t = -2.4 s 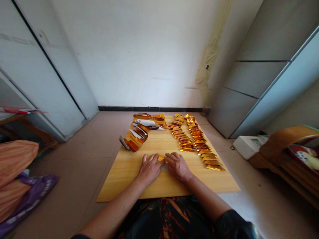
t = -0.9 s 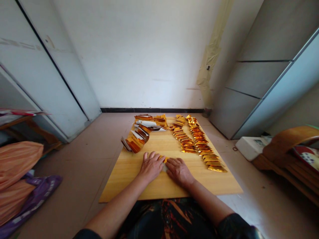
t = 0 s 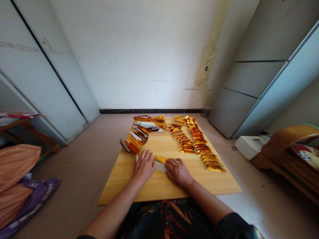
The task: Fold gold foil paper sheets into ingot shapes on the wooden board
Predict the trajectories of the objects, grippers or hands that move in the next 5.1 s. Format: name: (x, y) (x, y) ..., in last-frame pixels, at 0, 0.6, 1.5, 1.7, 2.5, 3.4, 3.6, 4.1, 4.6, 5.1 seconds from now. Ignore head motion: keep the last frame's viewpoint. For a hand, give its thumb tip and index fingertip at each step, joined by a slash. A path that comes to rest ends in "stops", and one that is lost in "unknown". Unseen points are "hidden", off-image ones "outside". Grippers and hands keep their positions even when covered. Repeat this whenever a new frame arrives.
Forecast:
left hand: (155, 161)/(155, 153) (159, 170)/(164, 165) (159, 165)/(162, 167) (159, 166)/(163, 167) (160, 170)/(163, 167) (161, 167)/(161, 168) (161, 166)/(161, 167) (162, 167)/(165, 167) stops
right hand: (167, 171)/(164, 165) (167, 174)/(164, 165) (166, 173)/(163, 165) (168, 172)/(165, 166) (169, 166)/(167, 168) (168, 164)/(164, 162) (168, 164)/(165, 162) (170, 164)/(166, 163) (166, 165)/(166, 164) (171, 165)/(166, 162)

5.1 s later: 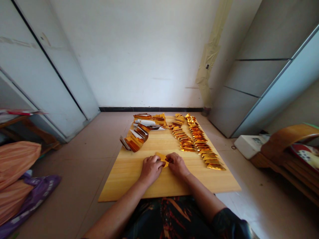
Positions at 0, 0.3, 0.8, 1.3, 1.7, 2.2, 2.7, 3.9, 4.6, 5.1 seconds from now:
left hand: (162, 165)/(165, 165) (159, 162)/(164, 163) (159, 165)/(161, 163) (159, 167)/(161, 166) (161, 166)/(161, 166) (160, 164)/(160, 166) (158, 167)/(162, 166) (155, 170)/(160, 168) stops
right hand: (171, 163)/(166, 160) (169, 163)/(164, 163) (165, 165)/(162, 168) (164, 167)/(163, 168) (163, 166)/(162, 166) (167, 164)/(163, 164) (165, 163)/(163, 165) (163, 158)/(164, 158) stops

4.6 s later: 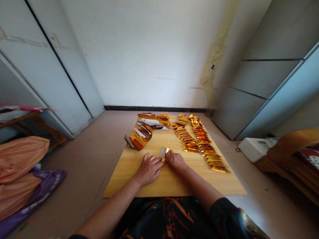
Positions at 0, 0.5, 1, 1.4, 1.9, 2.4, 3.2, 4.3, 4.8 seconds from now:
left hand: (158, 170)/(166, 164) (159, 170)/(166, 165) (160, 169)/(166, 165) (164, 164)/(164, 166) (158, 158)/(160, 160) (159, 159)/(160, 162) (161, 164)/(162, 163) stops
right hand: (168, 158)/(168, 159) (167, 157)/(168, 157) (169, 158)/(168, 158) (172, 157)/(168, 157) (166, 163)/(166, 164) (166, 166)/(165, 165) (168, 164)/(168, 166) (168, 166)/(167, 163) (171, 160)/(171, 162)

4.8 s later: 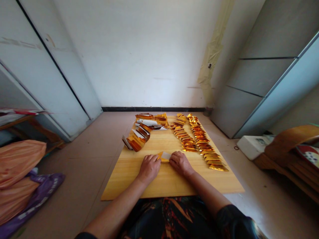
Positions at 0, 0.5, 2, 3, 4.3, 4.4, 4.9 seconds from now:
right hand: (170, 160)/(170, 162) (169, 159)/(169, 161) (169, 160)/(168, 160) (169, 156)/(170, 156) stops

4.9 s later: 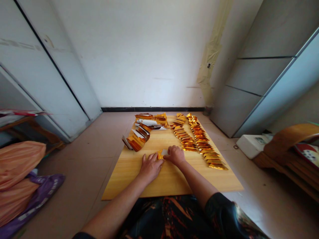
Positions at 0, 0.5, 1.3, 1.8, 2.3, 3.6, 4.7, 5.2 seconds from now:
right hand: (165, 156)/(169, 154) (165, 156)/(169, 153) (166, 167)/(164, 166) (165, 165)/(164, 161) (163, 162)/(162, 163) (163, 159)/(163, 159) stops

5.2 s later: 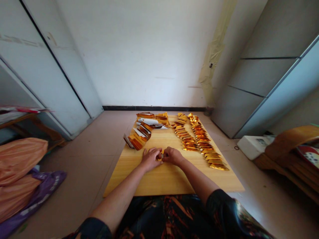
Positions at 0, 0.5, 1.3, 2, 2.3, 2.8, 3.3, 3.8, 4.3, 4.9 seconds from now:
right hand: (164, 159)/(165, 158) (166, 157)/(165, 156) (167, 158)/(166, 158) (164, 156)/(164, 158) (163, 156)/(163, 157) (162, 156)/(163, 157) (165, 158)/(166, 156) (170, 155)/(167, 154) (170, 157)/(167, 154) (166, 162)/(166, 163)

